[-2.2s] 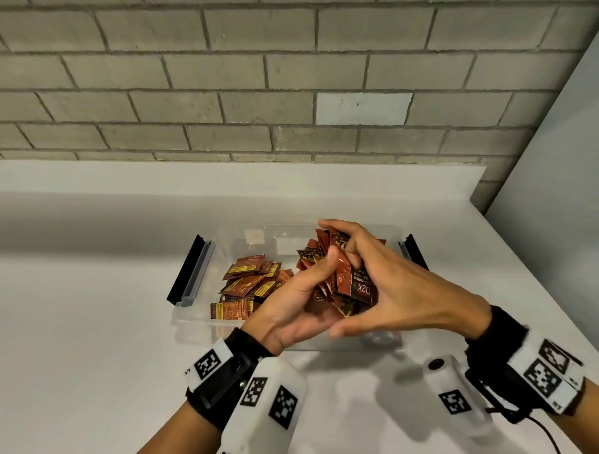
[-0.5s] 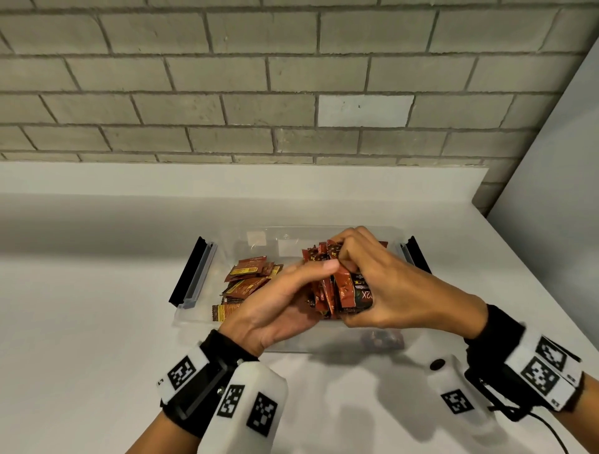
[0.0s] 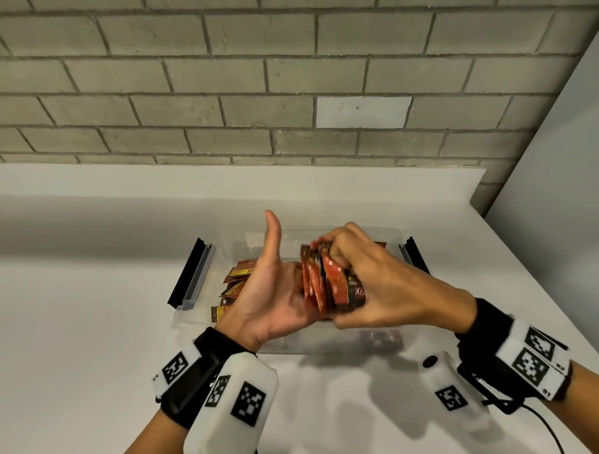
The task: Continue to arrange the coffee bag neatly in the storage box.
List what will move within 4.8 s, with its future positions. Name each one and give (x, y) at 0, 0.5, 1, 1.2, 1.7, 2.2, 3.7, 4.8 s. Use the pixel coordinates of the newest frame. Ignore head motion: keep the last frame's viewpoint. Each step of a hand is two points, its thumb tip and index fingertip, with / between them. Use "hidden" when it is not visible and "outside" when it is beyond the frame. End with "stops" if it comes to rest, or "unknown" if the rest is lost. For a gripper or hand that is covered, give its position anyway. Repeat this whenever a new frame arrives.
bunch of red coffee sachets: (329, 278) (313, 267) (295, 249) (289, 252) (262, 245) (253, 241) (260, 249) (265, 246)
red D2X coffee sachet: hidden hidden (307, 247) (309, 243) (341, 226) (333, 292) (335, 314) hidden
red D2X coffee sachet: hidden hidden hidden hidden (275, 235) (262, 233) (328, 282) (332, 313)
red D2X coffee sachet: hidden hidden hidden hidden hidden hidden (265, 241) (304, 243)
left hand: (281, 209)/(356, 248) (338, 279)/(347, 259) (317, 261)/(327, 249) (318, 253)/(327, 237) (273, 250)/(268, 247) (267, 246)/(263, 240) (278, 252)/(277, 244) (280, 246)/(284, 245)
right hand: (325, 322)/(343, 270) (314, 339)/(322, 264) (326, 256)/(330, 233) (328, 247)/(331, 242) (345, 220)/(324, 209) (332, 275)/(328, 270) (336, 262)/(332, 265) (317, 229)/(313, 227)

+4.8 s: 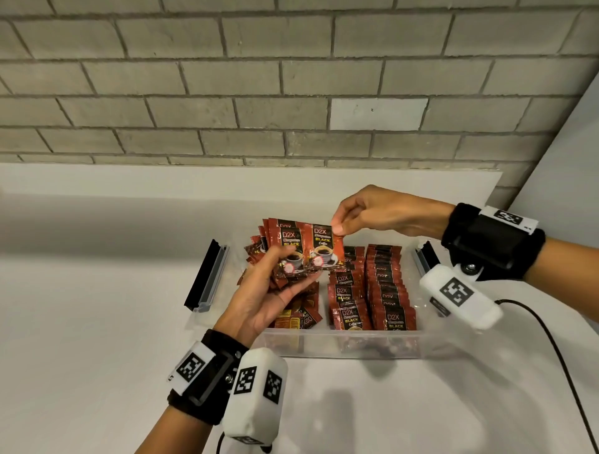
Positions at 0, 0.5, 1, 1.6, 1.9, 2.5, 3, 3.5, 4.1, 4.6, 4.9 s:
bunch of red coffee sachets: (283, 249) (281, 253) (287, 254) (272, 251) (271, 252) (274, 253) (288, 258) (293, 260) (291, 257) (297, 265) (283, 259)
red D2X coffee sachet: (324, 247) (353, 311) (354, 318) hidden hidden hidden hidden hidden hidden hidden hidden
red D2X coffee sachet: (291, 249) (296, 255) (313, 262) (358, 311) (355, 317) (349, 316) (351, 320) (351, 320) hidden hidden hidden
red D2X coffee sachet: hidden hidden (296, 237) (278, 243) (276, 243) (280, 243) (304, 251) (326, 254) (352, 317) stops
red D2X coffee sachet: hidden hidden hidden hidden hidden hidden hidden hidden (307, 252) (326, 263) (348, 275)
left hand: (298, 250)/(301, 248) (300, 257)/(296, 253) (313, 265)/(315, 260) (292, 250)/(295, 251) (291, 251)/(295, 249) (295, 249)/(296, 249) (303, 254)/(304, 253) (315, 258)/(318, 257) (307, 261)/(306, 258) (324, 275)/(322, 266) (294, 250)/(302, 249)
right hand: (334, 233)/(329, 230) (363, 293)/(357, 294) (324, 229)/(325, 235) (357, 290)/(352, 290) (348, 302)/(347, 301) (351, 298)/(348, 298) (336, 232)/(336, 239) (335, 237)/(331, 236) (358, 300)/(352, 299) (338, 245)/(331, 242) (357, 259)/(353, 258)

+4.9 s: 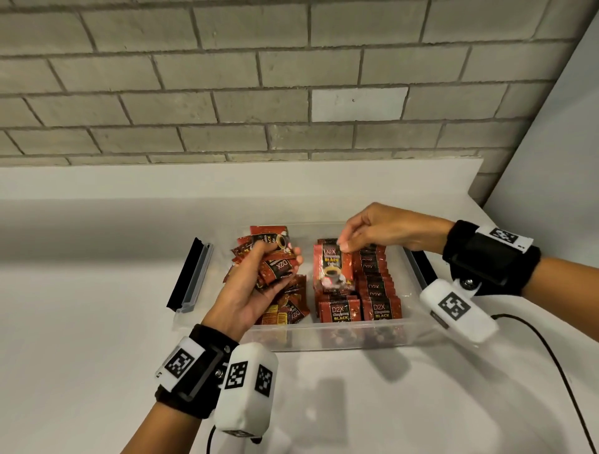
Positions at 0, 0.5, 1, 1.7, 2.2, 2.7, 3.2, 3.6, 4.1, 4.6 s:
bunch of red coffee sachets: (267, 255) (276, 256) (280, 259) (278, 258) (277, 257) (276, 257) (279, 256) (271, 255) (269, 255) (274, 259)
red D2X coffee sachet: (332, 267) (340, 311) (338, 312) (336, 307) (343, 312) stops
red D2X coffee sachet: hidden (285, 244) (294, 250) (290, 247) (289, 245) (288, 246) (295, 246) (316, 245) (321, 253) (310, 249)
left hand: (277, 245)/(285, 243) (289, 249)/(285, 250) (295, 252)/(288, 250) (292, 252)/(285, 250) (289, 251)/(285, 249) (290, 252)/(286, 252) (297, 255)/(294, 251) (291, 248)/(289, 245) (293, 254)/(289, 248) (301, 266)/(297, 253)
right hand: (341, 250)/(337, 250) (343, 302)/(343, 298) (347, 318)/(349, 303) (340, 312)/(352, 292) (349, 313)/(294, 271) (342, 322)/(306, 295) (313, 218)/(306, 217) (322, 234)/(321, 234) (329, 239)/(325, 239) (308, 237)/(304, 223)

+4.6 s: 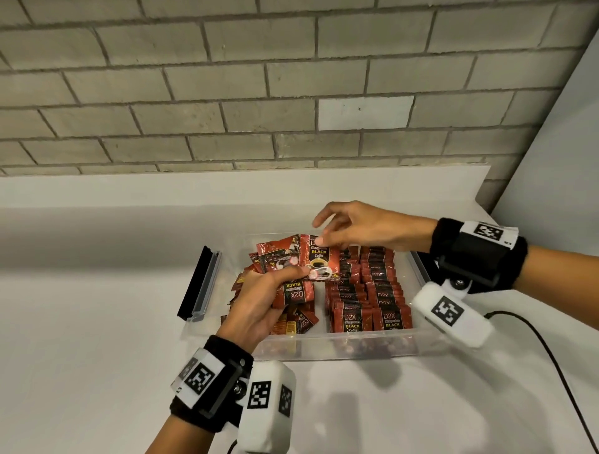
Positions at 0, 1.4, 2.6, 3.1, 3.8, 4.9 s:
bunch of red coffee sachets: (284, 268) (253, 260) (257, 257) (267, 262) (308, 272) (304, 284)
red D2X coffee sachet: (319, 257) (307, 311) (394, 316) (393, 320) stops
left hand: (311, 275)/(306, 262) (277, 262)/(277, 253) (276, 255)/(278, 252) (286, 261)/(287, 259) (323, 265)/(329, 267) (319, 284)/(322, 295)
right hand: (318, 246)/(313, 232) (319, 288)/(316, 278) (391, 303)/(386, 303) (399, 320)/(398, 299) (352, 314)/(334, 326) (354, 305)/(349, 282)

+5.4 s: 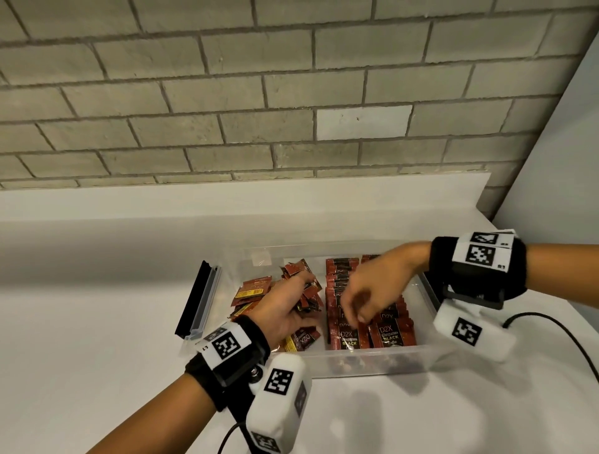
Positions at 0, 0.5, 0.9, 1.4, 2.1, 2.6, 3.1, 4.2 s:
bunch of red coffee sachets: (303, 286) (311, 269) (308, 275) (311, 281) (309, 278) (310, 266) (312, 263) (310, 293)
left hand: (317, 279)/(320, 287) (326, 261)/(332, 264) (320, 265)/(327, 272) (326, 274)/(331, 279) (321, 272)/(325, 276) (322, 260)/(330, 260) (323, 254)/(334, 255) (342, 290)/(340, 285)
right hand: (356, 318)/(348, 322) (365, 333)/(348, 338) (357, 317)/(345, 328) (391, 330)/(369, 337) (393, 259)/(386, 268) (380, 260)/(360, 263) (373, 259)/(342, 257) (337, 271)/(327, 259)

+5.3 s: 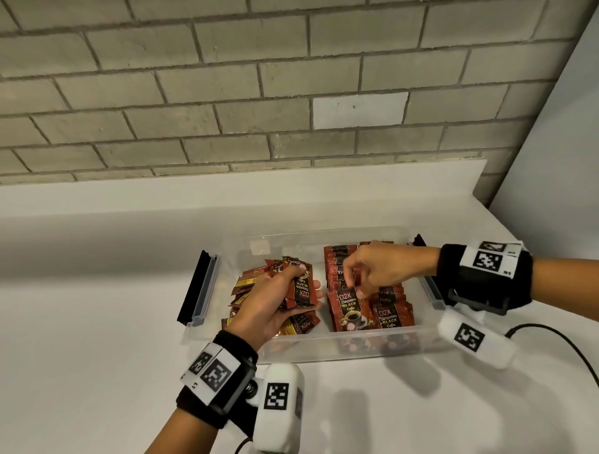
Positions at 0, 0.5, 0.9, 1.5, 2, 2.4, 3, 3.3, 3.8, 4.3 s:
bunch of red coffee sachets: (288, 283) (293, 285) (294, 282) (300, 286) (301, 279) (297, 278) (293, 277) (285, 269) (287, 270) (247, 256)
red D2X coffee sachet: (301, 285) (316, 288) (331, 290) (353, 271) (335, 269) (356, 277) (395, 313) stops
red D2X coffee sachet: hidden hidden hidden (318, 298) (318, 298) (312, 287) (310, 285) (317, 272) (318, 247) (349, 315)
left hand: (307, 269)/(310, 274) (314, 271)/(312, 275) (319, 285)/(315, 277) (326, 287)/(321, 280) (324, 285)/(321, 278) (320, 279)/(313, 274) (306, 269)/(303, 269) (305, 263)/(307, 261) (313, 271)/(311, 264) (252, 250)/(259, 249)
right hand: (354, 300)/(348, 290) (352, 309)/(357, 301) (331, 274)/(330, 264) (365, 261)/(365, 258) (340, 291)/(344, 279) (359, 261)/(355, 260) (396, 309)/(397, 299) (348, 282)/(351, 263) (333, 242)/(330, 234) (342, 308)/(335, 304)

